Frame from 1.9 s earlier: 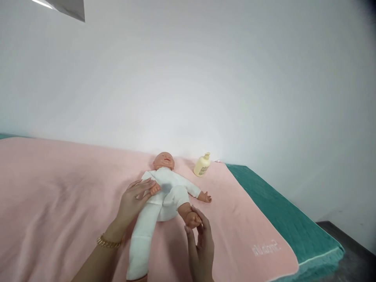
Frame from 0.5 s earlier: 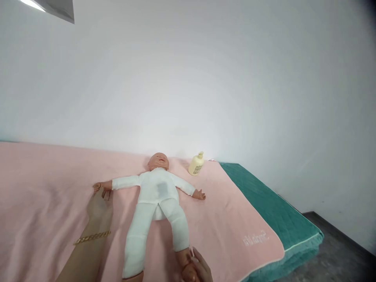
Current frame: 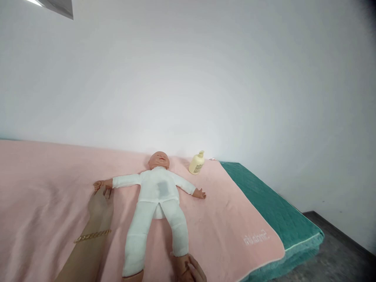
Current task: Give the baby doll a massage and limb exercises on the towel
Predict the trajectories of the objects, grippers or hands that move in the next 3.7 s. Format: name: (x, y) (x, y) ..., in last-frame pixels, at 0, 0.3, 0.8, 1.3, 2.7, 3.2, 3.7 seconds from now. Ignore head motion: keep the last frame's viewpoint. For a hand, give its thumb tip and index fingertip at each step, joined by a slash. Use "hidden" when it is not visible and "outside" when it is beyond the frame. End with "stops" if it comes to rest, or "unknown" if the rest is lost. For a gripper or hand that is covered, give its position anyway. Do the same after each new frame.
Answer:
left hand: (106, 187)/(103, 184) (105, 181)/(105, 178) (134, 179)/(130, 172) (153, 195)/(155, 186) (103, 184)/(105, 182) (98, 187)/(104, 182) (123, 175)/(124, 171)
right hand: (167, 183)/(170, 175) (194, 259)/(202, 239) (194, 230)/(198, 215) (184, 215)/(189, 202) unknown

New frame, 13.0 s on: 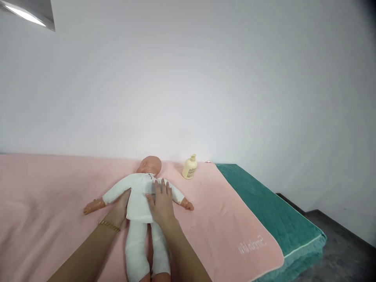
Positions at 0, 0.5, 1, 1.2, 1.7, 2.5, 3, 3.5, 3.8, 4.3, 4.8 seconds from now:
right hand: (148, 194)/(156, 181) (163, 211)/(156, 208) (159, 211)/(152, 213) (158, 209)/(152, 214) (161, 209)/(155, 202) (159, 208)/(155, 197) (160, 200)/(153, 200) (157, 175)/(152, 183) (156, 178)/(153, 188) (158, 178)/(152, 183) (157, 179)/(151, 183)

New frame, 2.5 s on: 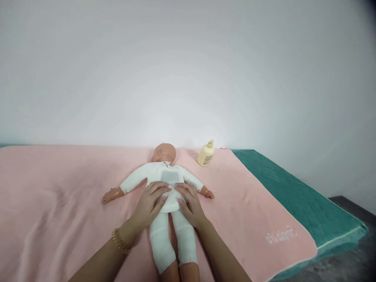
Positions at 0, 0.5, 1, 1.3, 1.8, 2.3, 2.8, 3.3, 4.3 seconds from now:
left hand: (166, 195)/(172, 192) (164, 191)/(169, 192) (165, 167)/(169, 171) (170, 174)/(172, 177) (168, 175)/(169, 170) (169, 176)/(170, 174) (168, 176)/(169, 172) (168, 175)/(168, 170) (172, 205)/(173, 209)
right hand: (179, 199)/(174, 188) (179, 191)/(172, 190) (174, 164)/(168, 173) (173, 167)/(170, 177) (175, 167)/(168, 172) (173, 168)/(168, 173) (171, 169)/(166, 173) (171, 171)/(165, 169) (180, 199)/(182, 207)

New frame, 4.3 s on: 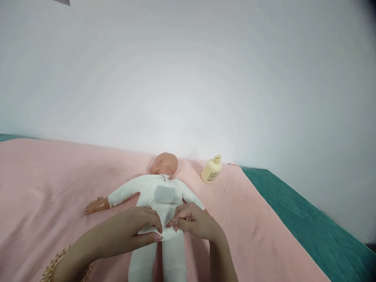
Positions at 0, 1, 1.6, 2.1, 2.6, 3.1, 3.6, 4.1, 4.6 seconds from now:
left hand: (161, 235)/(162, 239) (157, 223)/(157, 229) (157, 206)/(155, 214) (156, 211)/(157, 218) (156, 207)/(156, 213) (155, 192)/(158, 188) (159, 197)/(161, 191) (158, 195)/(161, 187) (157, 193)/(161, 183)
right hand: (173, 224)/(174, 236) (168, 216)/(172, 231) (169, 208)/(160, 216) (167, 210)/(159, 218) (170, 206)/(162, 212) (175, 190)/(169, 187) (173, 191)/(166, 191) (172, 191)/(166, 187) (169, 192)/(168, 181)

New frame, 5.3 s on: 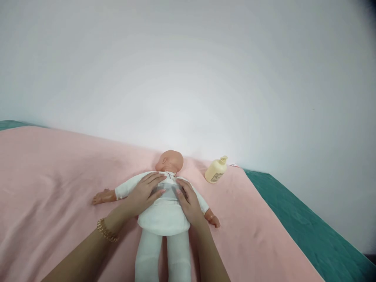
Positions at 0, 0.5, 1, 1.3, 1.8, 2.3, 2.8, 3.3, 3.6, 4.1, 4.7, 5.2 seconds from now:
left hand: (165, 189)/(168, 179) (165, 231)/(171, 233) unknown
right hand: (178, 189)/(174, 181) (172, 218)/(178, 235) (172, 221)/(172, 235) (174, 218)/(170, 226) (174, 213)/(168, 222) (174, 209)/(169, 218) (177, 204)/(170, 211) (177, 197)/(173, 205) (180, 189)/(175, 186) (176, 190)/(171, 187) (174, 191)/(170, 184) (174, 192)/(171, 182)

